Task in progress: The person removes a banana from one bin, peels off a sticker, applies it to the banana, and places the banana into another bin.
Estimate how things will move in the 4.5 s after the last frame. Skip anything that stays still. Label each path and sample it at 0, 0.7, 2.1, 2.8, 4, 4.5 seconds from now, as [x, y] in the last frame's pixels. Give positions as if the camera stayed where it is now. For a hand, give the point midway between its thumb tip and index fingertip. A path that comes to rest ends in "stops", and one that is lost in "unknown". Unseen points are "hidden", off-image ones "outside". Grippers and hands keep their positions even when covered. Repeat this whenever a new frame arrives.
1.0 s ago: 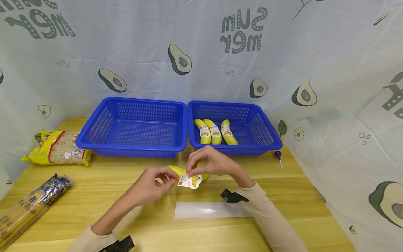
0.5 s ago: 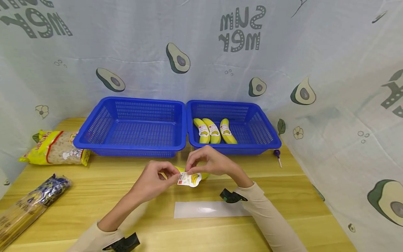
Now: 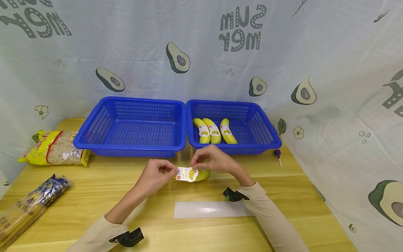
yellow banana: [187, 174] [187, 174] [187, 174] [186, 176] [197, 181] [208, 172]
white banana label sticker: [187, 174] [188, 174] [186, 176] [186, 176] [196, 180] [206, 170]
left hand: [184, 173] [185, 173] [184, 175] [185, 177] [187, 168] [196, 162]
right hand: [200, 169] [199, 169] [194, 178] [195, 178] [203, 175] [213, 166]

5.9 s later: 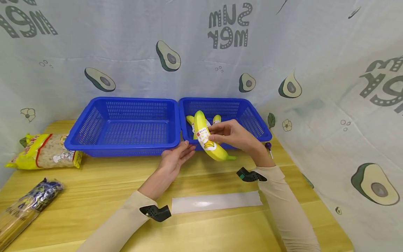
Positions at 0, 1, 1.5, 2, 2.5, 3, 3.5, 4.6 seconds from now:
yellow banana: [207, 141] [220, 123] [226, 115] [227, 117] [229, 122] [230, 121] [229, 124] [230, 128]
white banana label sticker: [206, 139] [219, 117] [224, 111] [225, 112] [227, 119] [228, 119] [228, 122] [230, 126]
right hand: [215, 135] [228, 114] [234, 107] [235, 110] [237, 117] [238, 117] [238, 120] [239, 128]

